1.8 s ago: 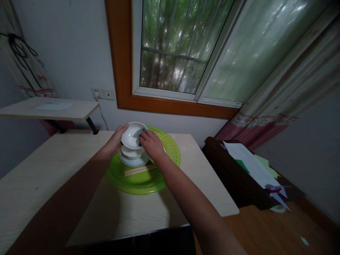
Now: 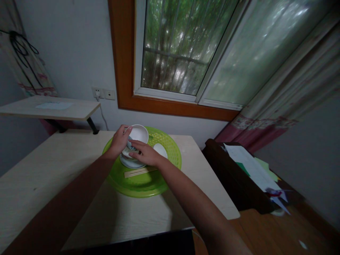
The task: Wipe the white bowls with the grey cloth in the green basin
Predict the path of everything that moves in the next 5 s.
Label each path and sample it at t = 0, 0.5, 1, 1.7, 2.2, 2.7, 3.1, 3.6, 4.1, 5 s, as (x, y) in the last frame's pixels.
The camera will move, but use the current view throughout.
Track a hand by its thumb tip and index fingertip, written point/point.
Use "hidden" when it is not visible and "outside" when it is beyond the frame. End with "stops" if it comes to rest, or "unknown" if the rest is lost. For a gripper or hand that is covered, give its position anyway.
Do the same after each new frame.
grey cloth: (131, 145) (139, 136) (133, 143) (135, 142) (141, 136) (135, 140) (134, 139) (133, 139) (134, 140) (132, 143)
right hand: (128, 155)/(127, 144) (135, 147)/(138, 142) (131, 153)/(132, 147) (137, 151)/(133, 145) (141, 144)/(140, 143) (135, 151)/(133, 145) (136, 153)/(132, 143) (136, 156)/(130, 145) (138, 147)/(134, 144) (138, 155)/(129, 144)

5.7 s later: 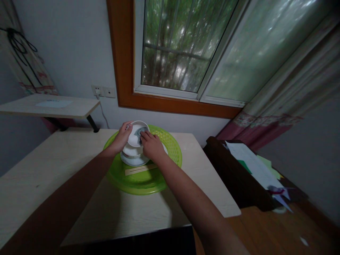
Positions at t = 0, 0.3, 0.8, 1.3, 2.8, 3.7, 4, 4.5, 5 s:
grey cloth: (141, 133) (141, 134) (132, 140) (141, 127) (155, 128) (147, 124) (153, 124) (154, 125) (140, 128)
left hand: (133, 125)/(133, 124) (132, 125)/(133, 123) (130, 124)/(131, 122) (126, 122)/(127, 121) (138, 130)/(137, 125) (132, 136)/(136, 127) (131, 135)/(137, 125) (135, 132)/(137, 130) (129, 136)/(134, 128)
right hand: (144, 144)/(140, 138) (143, 145)/(140, 140) (139, 153)/(130, 143) (146, 139)/(142, 127) (150, 135)/(149, 133) (152, 134)/(148, 125) (153, 135)/(150, 127) (151, 134)/(148, 131) (147, 139)/(140, 125)

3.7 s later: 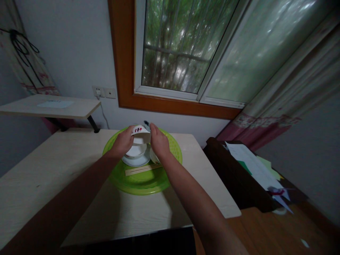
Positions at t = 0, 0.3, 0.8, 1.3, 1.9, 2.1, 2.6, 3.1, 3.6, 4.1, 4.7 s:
grey cloth: (147, 125) (153, 125) (154, 125) (141, 128) (147, 127) (149, 127) (149, 129) (150, 129) (150, 130) (139, 129) (151, 143)
right hand: (153, 135)/(148, 125) (153, 136)/(151, 128) (151, 134)/(148, 132) (147, 139)/(141, 125) (144, 137)/(146, 125) (145, 134)/(153, 123) (148, 133)/(153, 132) (146, 138)/(147, 123) (147, 137)/(146, 124) (146, 140)/(138, 125) (153, 138)/(149, 130)

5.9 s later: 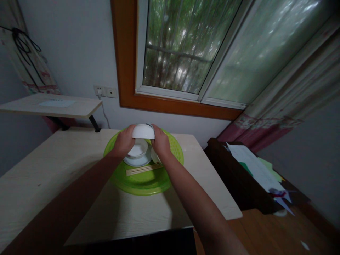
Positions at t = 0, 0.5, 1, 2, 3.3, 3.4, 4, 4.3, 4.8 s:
grey cloth: (150, 126) (149, 126) (147, 126) hidden hidden hidden hidden (145, 126) (142, 127)
left hand: (132, 136)/(137, 127) (139, 134)/(139, 127) (132, 137)/(137, 131) (136, 134)/(139, 126) (131, 136)/(137, 127) (133, 135)/(137, 126) (133, 135)/(138, 129) (131, 136)/(137, 128) (130, 135)/(135, 127)
right hand: (154, 137)/(150, 125) (154, 133)/(151, 131) (154, 136)/(148, 126) (155, 136)/(151, 129) (152, 138)/(149, 129) (152, 137)/(149, 128) (154, 137)/(150, 129) (152, 137)/(146, 125) (146, 139)/(142, 125)

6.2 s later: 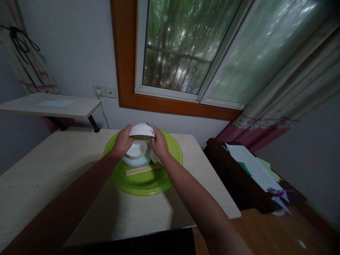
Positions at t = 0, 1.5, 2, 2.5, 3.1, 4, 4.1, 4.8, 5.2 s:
grey cloth: (150, 125) (141, 125) (148, 127) hidden hidden (144, 124) (145, 126) (147, 126) (140, 125)
right hand: (153, 138)/(149, 125) (144, 143)/(137, 126) (149, 139)/(147, 124) (146, 141)/(145, 124) (147, 141)/(145, 125) (144, 142)/(138, 127) (145, 140)/(143, 124) (146, 141)/(145, 125) (142, 145)/(135, 129)

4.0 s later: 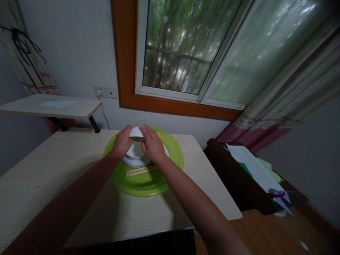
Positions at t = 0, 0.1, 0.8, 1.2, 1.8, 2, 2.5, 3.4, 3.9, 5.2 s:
white bowl with red pattern: (138, 132) (139, 133) (139, 133) (137, 133) (140, 133) (141, 133) (138, 134) (143, 133) (146, 133) (138, 133)
grey cloth: (144, 125) (145, 127) (147, 127) (140, 126) (151, 139) (152, 139) (141, 126) hidden hidden (139, 132)
left hand: (129, 136)/(135, 130) (129, 137)/(135, 129) (129, 137)/(135, 130) (131, 136)/(136, 130) (129, 135)/(134, 128) (129, 137)/(135, 129) (131, 137)/(136, 131) (133, 135)/(138, 126) (137, 138)/(141, 129) (132, 136)/(135, 129)
right hand: (144, 142)/(139, 127) (145, 141)/(143, 125) (146, 141)/(145, 126) (142, 145)/(135, 129) (148, 141)/(147, 128) (148, 141)/(148, 128) (143, 145)/(135, 131) (153, 139)/(149, 129) (155, 138)/(151, 130) (141, 141)/(140, 126)

